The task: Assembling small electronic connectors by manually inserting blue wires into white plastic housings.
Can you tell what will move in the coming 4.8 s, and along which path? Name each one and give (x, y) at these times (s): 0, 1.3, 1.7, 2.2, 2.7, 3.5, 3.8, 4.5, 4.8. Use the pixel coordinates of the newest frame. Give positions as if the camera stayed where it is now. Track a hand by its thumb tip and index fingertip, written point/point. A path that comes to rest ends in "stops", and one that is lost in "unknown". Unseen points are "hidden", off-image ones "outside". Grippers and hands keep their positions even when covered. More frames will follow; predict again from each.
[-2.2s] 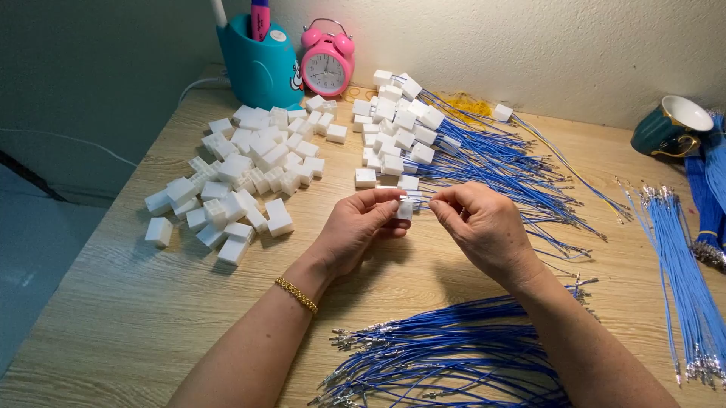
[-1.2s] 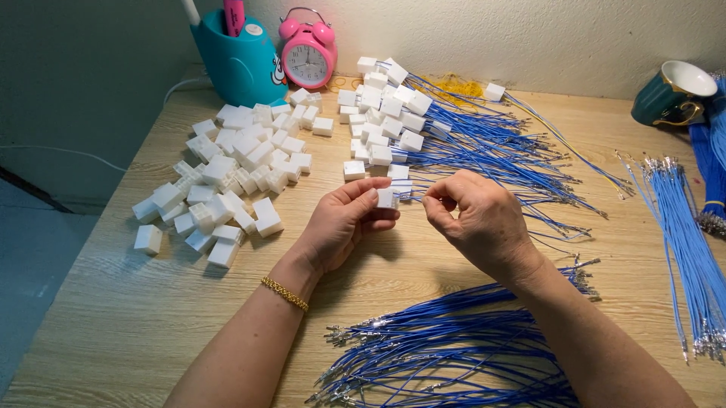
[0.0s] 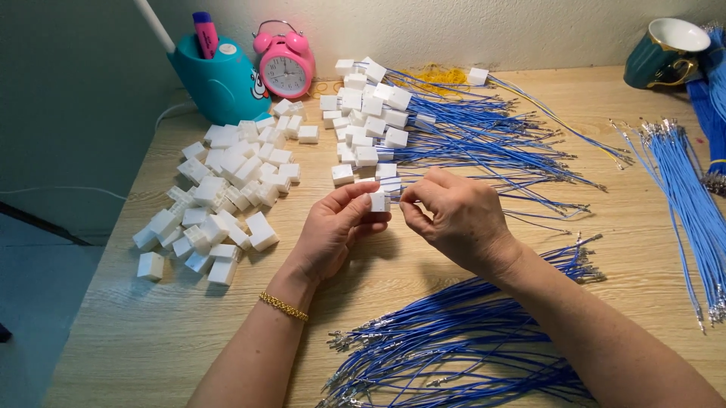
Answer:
white plastic connector housing: (379, 202) (364, 181) (349, 177) (368, 188) (369, 204) hidden hidden hidden hidden
dark blue wire: (396, 196) (439, 174) (448, 195) (479, 216) (477, 196) hidden hidden hidden hidden
light blue wire: (397, 203) (429, 155) (448, 190) (484, 200) (486, 186) hidden hidden hidden hidden
bunch of dark blue wires: (459, 334) (459, 334) (459, 334) (459, 334) (459, 334) (459, 334) (467, 340) (468, 367) (468, 367)
left hand: (369, 196)/(379, 183) (353, 187)/(353, 173) (347, 181)/(340, 164) (365, 194)/(364, 171) (372, 208)/(355, 178) (368, 135)/(356, 119) (400, 195)/(399, 173) (287, 256)/(259, 220) (282, 241)/(269, 234)
right hand: (403, 197)/(409, 206) (453, 151)/(453, 159) (493, 215)/(500, 232) (538, 249)/(521, 251) (552, 190)/(544, 190) (524, 192)/(522, 176) (506, 267)/(499, 265) (511, 262)/(495, 251) (497, 271)/(486, 259)

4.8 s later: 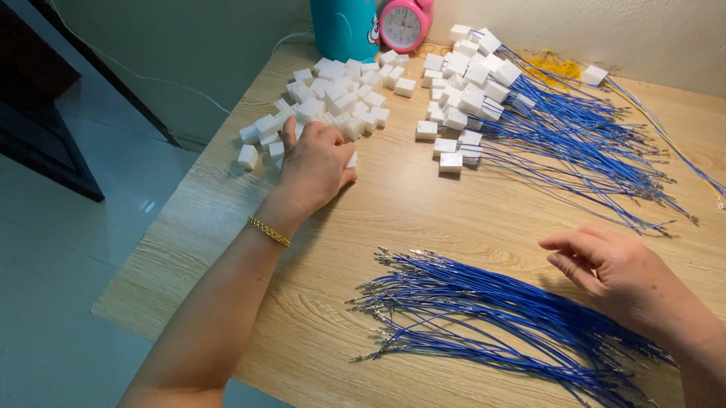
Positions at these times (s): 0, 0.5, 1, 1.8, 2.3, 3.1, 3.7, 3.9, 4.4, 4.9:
white plastic connector housing: hidden (468, 177) (506, 202) (471, 174) (467, 175) (480, 197) (483, 202) (483, 202) (489, 212) (489, 214)
dark blue wire: hidden hidden hidden (448, 264) (488, 228) (519, 203) (522, 206) (527, 203) (518, 210) (514, 210)
left hand: (355, 174)/(346, 164) (469, 187)/(476, 155) (496, 200)/(506, 173) (466, 175)/(471, 161) (458, 177)/(468, 162) (472, 196)/(487, 184) (474, 200)/(491, 187) (474, 201)/(491, 188) (480, 207)/(498, 198) (483, 209)/(499, 197)
right hand: (552, 261)/(543, 249) (524, 216)/(513, 188) (518, 193)/(512, 181) (460, 260)/(472, 266) (503, 233)/(501, 242) (530, 202)/(530, 206) (531, 202)/(531, 206) (535, 202)/(538, 202) (531, 207)/(531, 212) (524, 209)/(522, 212)

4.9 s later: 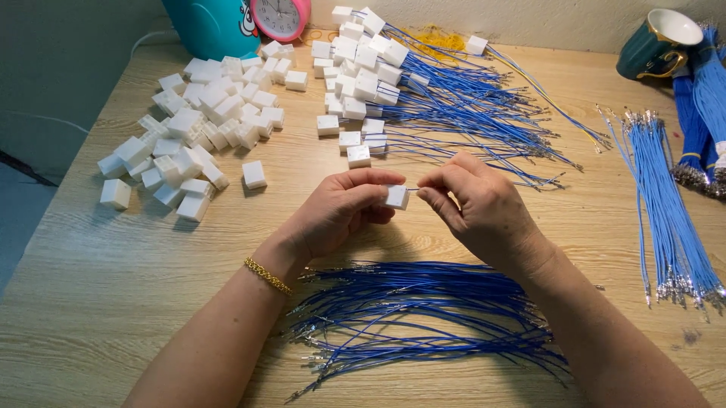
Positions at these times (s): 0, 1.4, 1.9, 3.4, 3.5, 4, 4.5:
white plastic connector housing: (397, 197) (351, 170) (351, 173) (367, 169) stops
dark blue wire: (416, 189) (449, 177) (450, 179) (396, 160) (395, 162) stops
light blue wire: hidden hidden (657, 145) (403, 174) stops
left hand: (389, 194)/(403, 178) (348, 167)/(358, 154) (347, 168)/(358, 157) (358, 171)/(366, 151) stops
right hand: (425, 186)/(424, 189) (673, 135)/(667, 143) (660, 151)/(673, 164) (411, 172)/(419, 184) stops

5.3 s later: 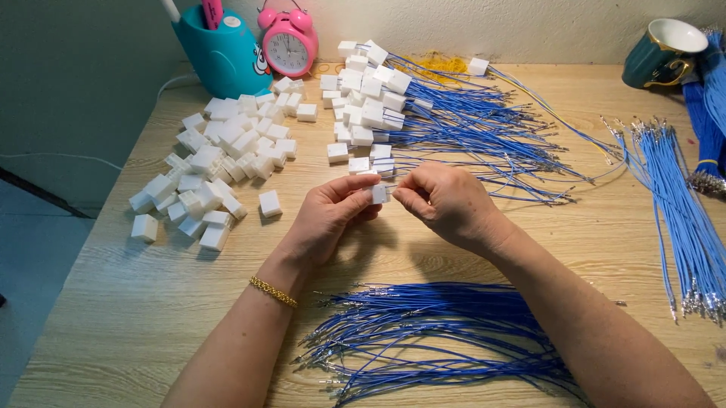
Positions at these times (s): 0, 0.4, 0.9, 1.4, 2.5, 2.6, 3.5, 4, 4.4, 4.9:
white plastic connector housing: (379, 194) (375, 196) (376, 199) (381, 191) (371, 159) stops
dark blue wire: (395, 186) (398, 188) (469, 206) (476, 197) (492, 176) (492, 176) hidden hidden hidden hidden
light blue wire: (394, 195) (402, 197) (512, 206) (522, 205) (494, 134) (494, 133) (488, 143) (485, 152) (490, 157) hidden
light blue wire: hidden hidden hidden hidden (591, 156) (592, 159) (595, 176) (597, 176) (597, 181) (538, 137)
left hand: (372, 193)/(378, 175) (372, 194)/(377, 176) (372, 201)/(382, 183) (379, 191)/(384, 172) (490, 122)/(494, 111) (489, 123)/(492, 112) (489, 146)/(492, 145) (490, 152)/(491, 147) (482, 156)/(486, 155) (512, 128)/(519, 123)
right hand: (399, 192)/(404, 197) (407, 197)/(411, 200) (540, 180)/(539, 178) (549, 169)/(544, 170) (499, 137)/(495, 146) (501, 138)/(494, 146) (491, 141)/(495, 144) (494, 146)/(490, 147) (502, 136)/(497, 141) (556, 161)/(538, 141)

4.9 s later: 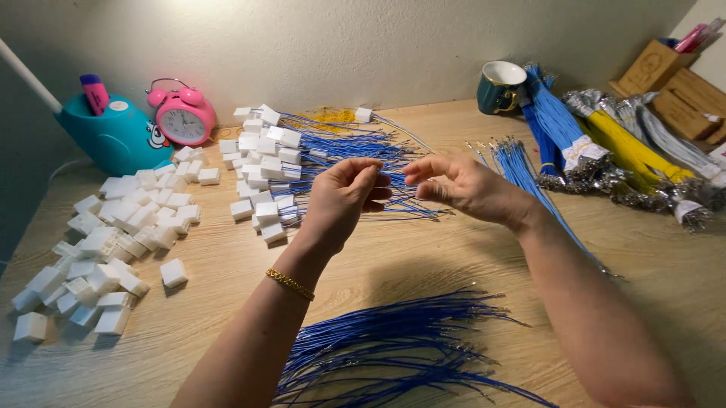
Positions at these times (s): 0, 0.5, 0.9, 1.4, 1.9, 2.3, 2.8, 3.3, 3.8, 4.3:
white plastic connector housing: (172, 273) (172, 273) (172, 273) (172, 273) (172, 273) (178, 272) (184, 271) (249, 256) (261, 261) (263, 248)
light blue wire: (397, 173) (465, 177) (395, 213) (374, 302) (354, 312) (385, 289) (422, 287) (405, 188) (470, 226) (325, 243)
left hand: (375, 169)/(383, 164) (410, 179)/(417, 172) (304, 258)/(316, 255) (280, 229)/(293, 214) (294, 235)/(306, 232) (225, 238)/(220, 211) (186, 279)/(180, 275) (260, 263)/(262, 242) (261, 261)/(267, 246) (260, 256)/(270, 237)
right hand: (410, 191)/(400, 176) (495, 177)/(492, 170) (490, 133)/(493, 125) (322, 232)/(321, 226) (305, 246)/(312, 238) (335, 236)/(338, 240) (376, 225)/(364, 232) (418, 183)/(417, 195) (480, 221)/(486, 231) (333, 241)/(336, 248)

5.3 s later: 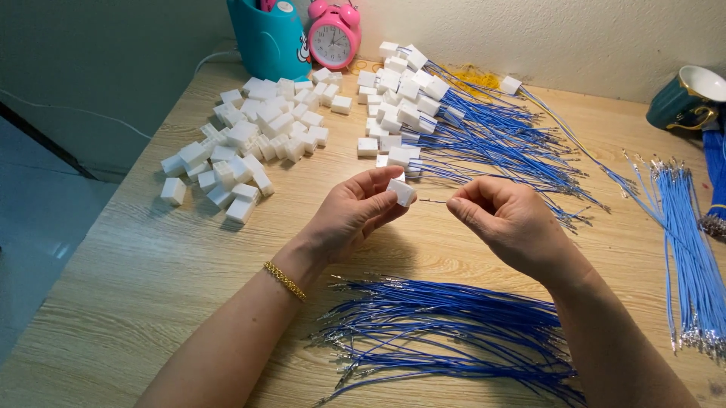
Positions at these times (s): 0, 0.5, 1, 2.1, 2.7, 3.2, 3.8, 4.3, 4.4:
white plastic connector housing: (402, 193) (411, 196) (412, 195) (422, 209) (392, 193) stops
light blue wire: (442, 202) (438, 200) (441, 198) (437, 212) (467, 227) (481, 230) (481, 230) (475, 219) (439, 202)
dark blue wire: hidden hidden hidden hidden hidden (396, 280) (448, 304) (461, 174) (431, 180)
left hand: (398, 192)/(402, 168) (400, 189)/(411, 176) (400, 189)/(411, 177) (410, 203)/(419, 192) (387, 188)/(392, 179) (386, 187)/(392, 178) (385, 188)/(391, 180) (380, 186)/(388, 176) (383, 185)/(390, 170)
right hand: (453, 207)/(451, 214) (448, 200)/(445, 204) (450, 199)/(450, 204) (437, 211)/(440, 217) (488, 233)/(488, 214) (404, 281)/(411, 281) (455, 310)/(465, 310) (474, 178)/(471, 178) (440, 183)/(440, 178)

